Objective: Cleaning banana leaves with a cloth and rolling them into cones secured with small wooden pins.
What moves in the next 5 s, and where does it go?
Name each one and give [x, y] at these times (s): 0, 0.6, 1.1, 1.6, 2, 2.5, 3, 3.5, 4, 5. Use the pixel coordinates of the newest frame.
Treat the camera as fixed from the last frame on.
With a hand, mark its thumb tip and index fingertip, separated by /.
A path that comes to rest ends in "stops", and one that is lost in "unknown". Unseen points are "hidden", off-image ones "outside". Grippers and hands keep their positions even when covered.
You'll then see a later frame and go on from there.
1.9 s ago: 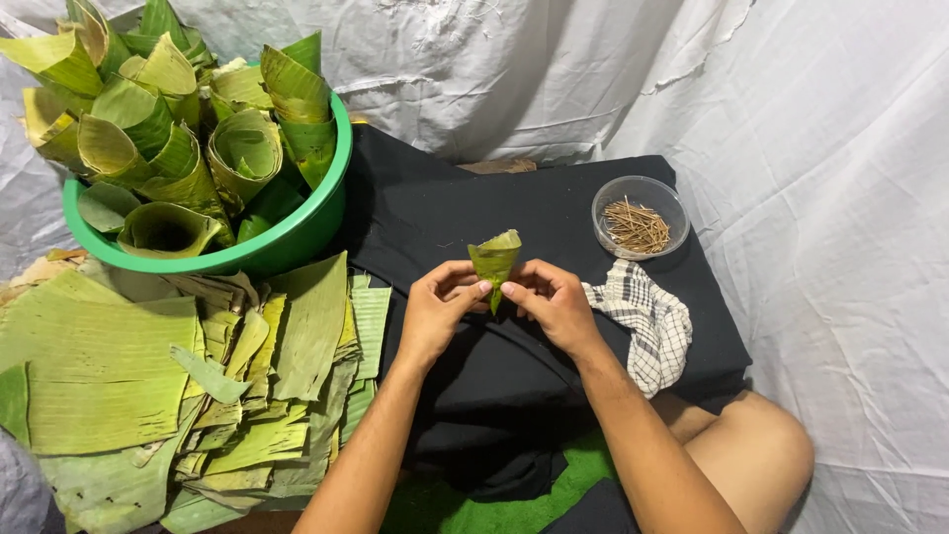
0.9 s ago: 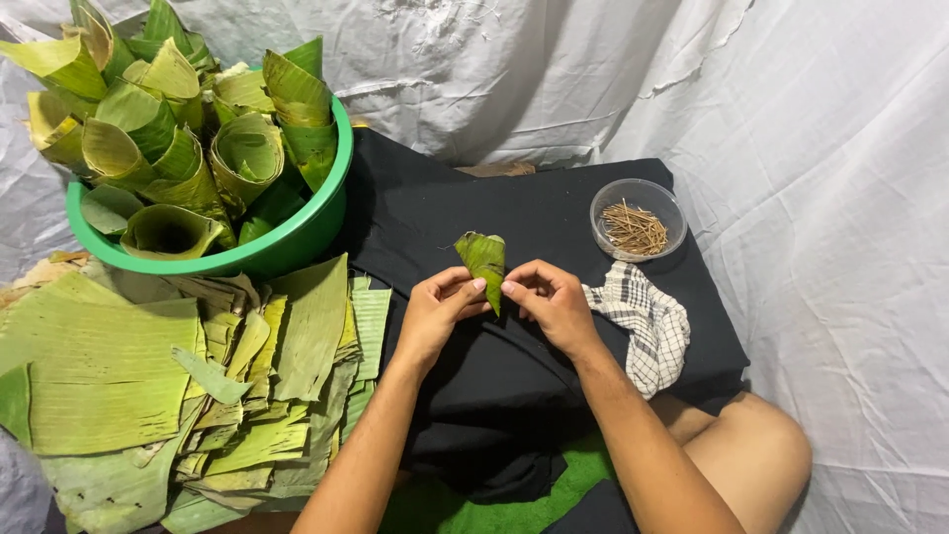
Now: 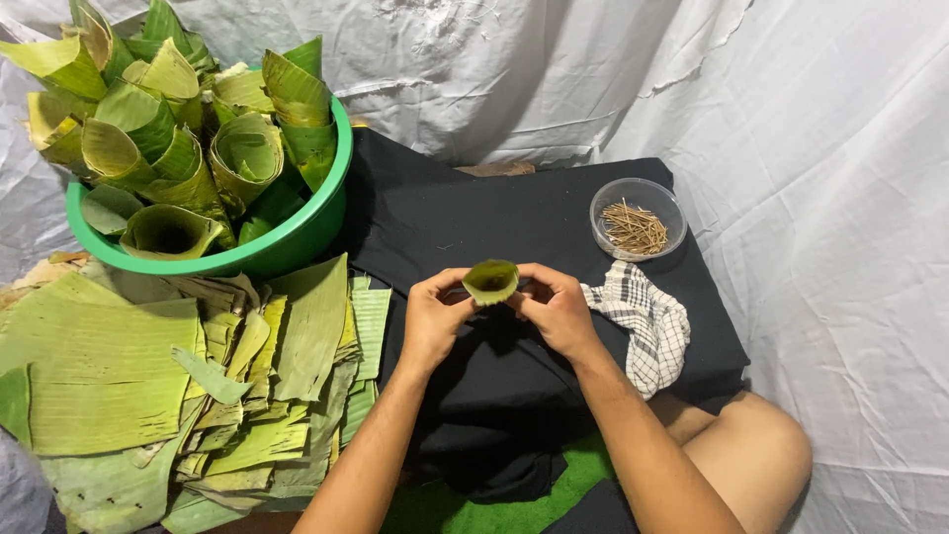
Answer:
small banana leaf cone: [491, 282] [493, 292] [489, 260] [488, 269] [498, 277] [492, 274] [490, 275] [493, 283] [482, 268] [468, 241]
left hand: [494, 300]/[485, 278] [493, 299]/[488, 278] [495, 295]/[482, 274] [492, 300]/[468, 264] [490, 295]/[473, 257] [473, 273]/[476, 276] [472, 272]/[475, 280] [483, 282]/[469, 263] [478, 283]/[463, 255] [479, 267]/[469, 237]
right hand: [503, 298]/[502, 277] [501, 300]/[497, 274] [500, 296]/[502, 281] [518, 280]/[516, 246] [511, 288]/[508, 253] [499, 292]/[498, 273] [500, 293]/[496, 274] [506, 294]/[504, 257] [501, 294]/[500, 275] [484, 278]/[488, 261]

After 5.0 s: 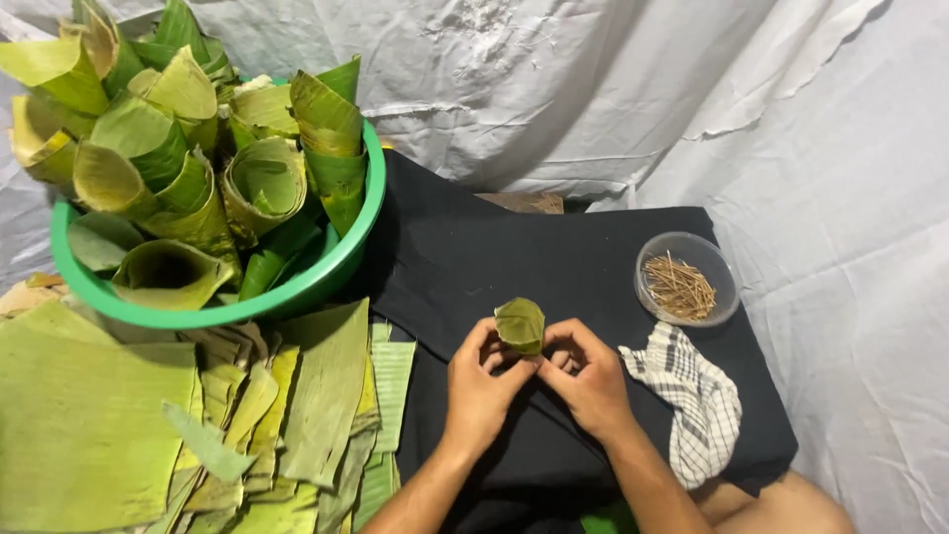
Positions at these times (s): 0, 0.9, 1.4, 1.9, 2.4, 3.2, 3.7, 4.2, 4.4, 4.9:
small banana leaf cone: [520, 326] [485, 319] [495, 341] [505, 355] [491, 358] [238, 350] [95, 154] [119, 166] [116, 181] [124, 176]
left hand: [535, 365]/[525, 327] [486, 352]/[474, 318] [512, 377]/[474, 345] [508, 379]/[492, 358] [484, 391]/[475, 360] [265, 379]/[241, 343] [133, 206]/[103, 169] [147, 207]/[92, 161] [80, 173]/[78, 162] [102, 181]/[104, 192]
right hand: [534, 366]/[540, 348] [501, 352]/[499, 339] [507, 368]/[515, 362] [516, 377]/[516, 357] [503, 379]/[501, 357] [284, 369]/[281, 366] [163, 192]/[161, 185] [187, 189]/[179, 166] [180, 177]/[154, 140] [161, 140]/[169, 161]

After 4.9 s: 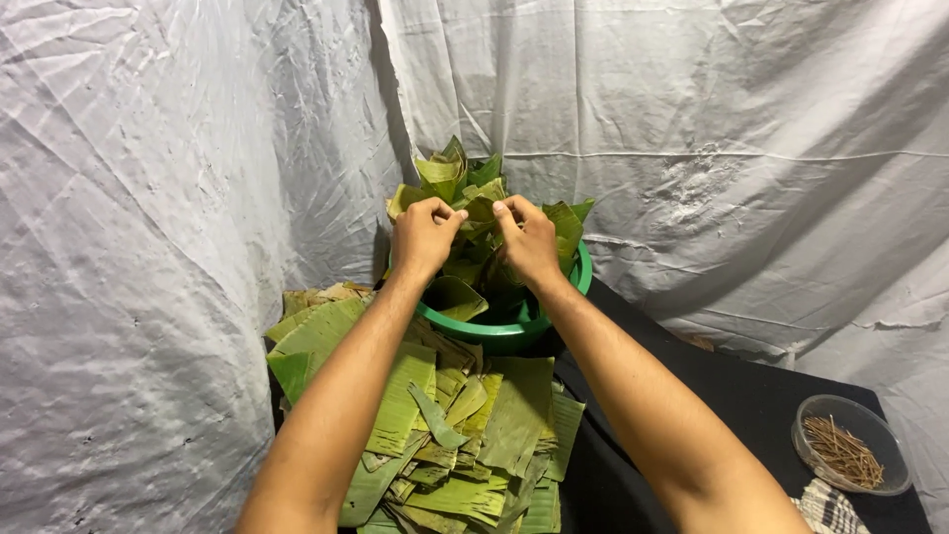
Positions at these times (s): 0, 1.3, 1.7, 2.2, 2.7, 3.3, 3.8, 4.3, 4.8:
yellowish rectangular banana leaf piece: [481, 421] [481, 421] [481, 421] [481, 421] [481, 421] [481, 421] [481, 421] [538, 425] [638, 438]
bunch of green banana leaf pieces: [439, 414] [439, 414] [439, 414] [433, 439] [422, 422] [385, 379] [392, 373] [429, 409] [436, 441]
left hand: [458, 219]/[453, 225] [446, 389]/[443, 386] [453, 453]/[440, 401] [412, 510]/[424, 420] [403, 449]/[412, 406] [371, 408]/[372, 418] [377, 415]/[369, 408] [414, 465]/[410, 408] [556, 416]/[548, 386]
right hand: [499, 206]/[493, 217] [506, 415]/[506, 412] [506, 437]/[495, 429] [480, 421]/[482, 429] [450, 380]/[444, 385] [471, 411]/[470, 406] [484, 404]/[484, 402] [605, 417]/[606, 407] [736, 458]/[738, 447]

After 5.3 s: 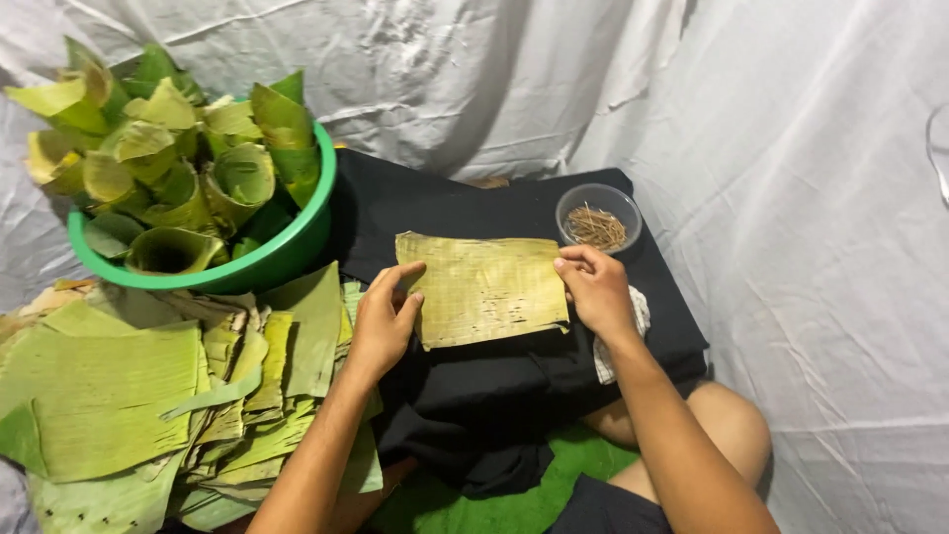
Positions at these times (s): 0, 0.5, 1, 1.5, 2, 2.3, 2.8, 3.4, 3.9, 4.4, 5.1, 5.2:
yellowish rectangular banana leaf piece: [486, 289] [494, 306] [488, 307] [488, 307] [488, 307] [488, 307] [502, 300] [479, 312] [479, 316] [481, 321] [512, 310] [511, 310]
white checkered cloth: [635, 314] [635, 314] [635, 314] [635, 314] [618, 302] [595, 263] [421, 301] [535, 279] [532, 276] [533, 275] [421, 295] [420, 296]
left hand: [416, 298]/[424, 264] [444, 328]/[429, 283] [473, 375]/[418, 330] [465, 362]/[429, 315] [454, 335]/[441, 301] [441, 331]/[426, 298] [443, 340]/[430, 318] [441, 336]/[421, 302] [437, 339]/[419, 303] [435, 341]/[421, 306] [443, 358]/[430, 320] [442, 354]/[429, 321]
right hand: [554, 264]/[556, 259] [564, 276]/[563, 256] [631, 286]/[631, 263] [615, 305]/[621, 269] [630, 304]/[615, 280] [607, 274]/[597, 239] [440, 314]/[412, 294] [545, 292]/[526, 266] [545, 292]/[529, 269] [551, 296]/[535, 272] [434, 324]/[419, 300] [435, 326]/[420, 303]

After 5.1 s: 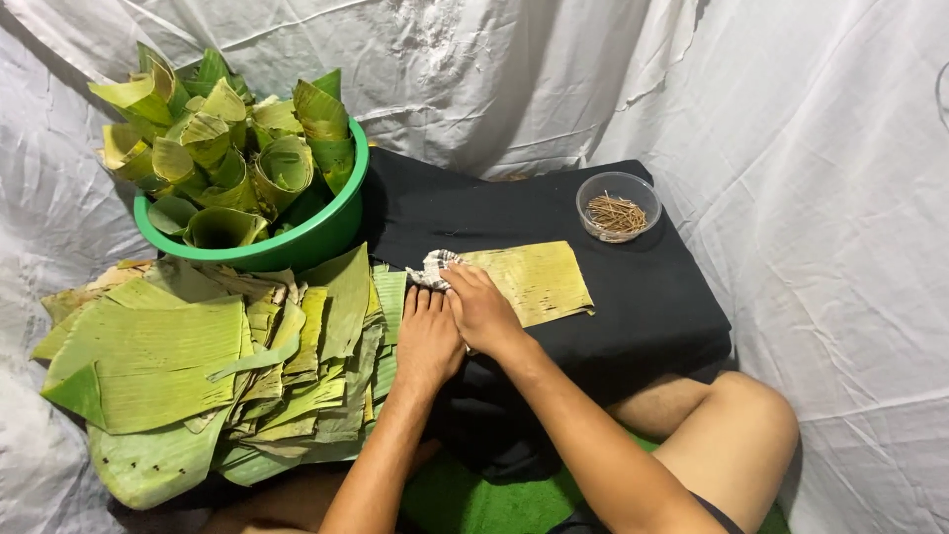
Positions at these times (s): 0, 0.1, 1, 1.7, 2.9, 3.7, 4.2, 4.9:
yellowish rectangular banana leaf piece: [526, 283] [525, 284] [500, 293] [497, 290] [516, 275] [512, 281] [516, 269] [514, 271]
white checkered cloth: [440, 274] [440, 275] [549, 266] [521, 243] [489, 286] [617, 272] [442, 296] [517, 301]
left hand: [461, 331]/[449, 295] [460, 326]/[448, 297] [459, 314]/[444, 281] [469, 313]/[453, 281] [457, 316]/[449, 281] [466, 315]/[450, 279] [466, 321]/[456, 291] [472, 321]/[453, 281]
right hand: [452, 294]/[439, 271] [454, 296]/[439, 274] [566, 286]/[552, 262] [543, 257]/[525, 229] [510, 301]/[494, 277] [640, 272]/[621, 252] [467, 321]/[447, 291] [542, 319]/[521, 289]

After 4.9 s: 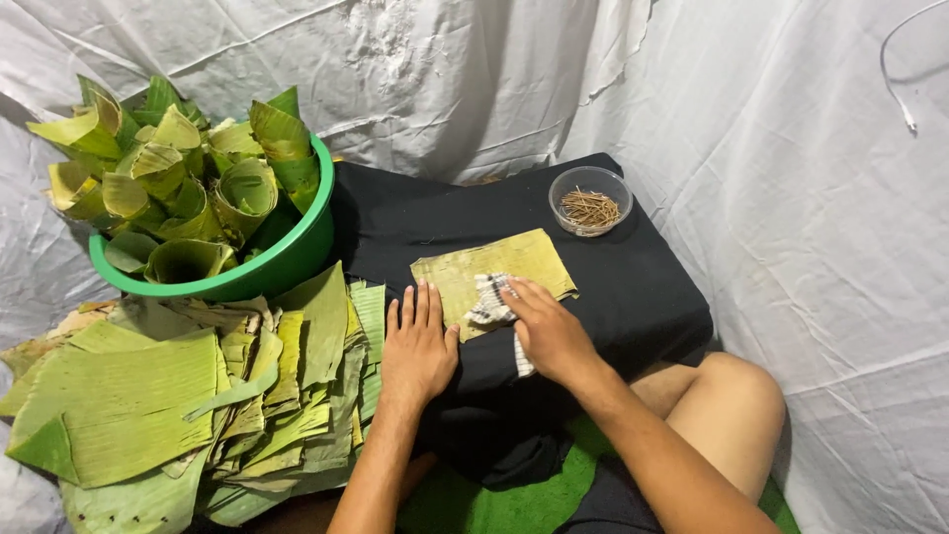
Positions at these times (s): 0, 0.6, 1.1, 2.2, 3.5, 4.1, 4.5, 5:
yellowish rectangular banana leaf piece: [492, 274] [486, 284] [491, 281] [494, 288] [494, 296] [494, 296] [494, 296] [507, 289]
white checkered cloth: [498, 304] [570, 289] [612, 265] [636, 272] [636, 272] [616, 273] [691, 233] [423, 291]
left hand: [455, 328]/[432, 290] [453, 325]/[431, 291] [453, 326]/[429, 290] [420, 278]/[417, 275] [433, 348]/[438, 337] [429, 338]/[431, 301] [433, 334]/[428, 300] [441, 339]/[427, 309]
right hand: [525, 320]/[501, 292] [595, 300]/[571, 277] [621, 288]/[617, 257] [535, 248]/[533, 235] [584, 297]/[568, 283] [627, 283]/[611, 264] [695, 238]/[704, 213] [442, 303]/[419, 283]

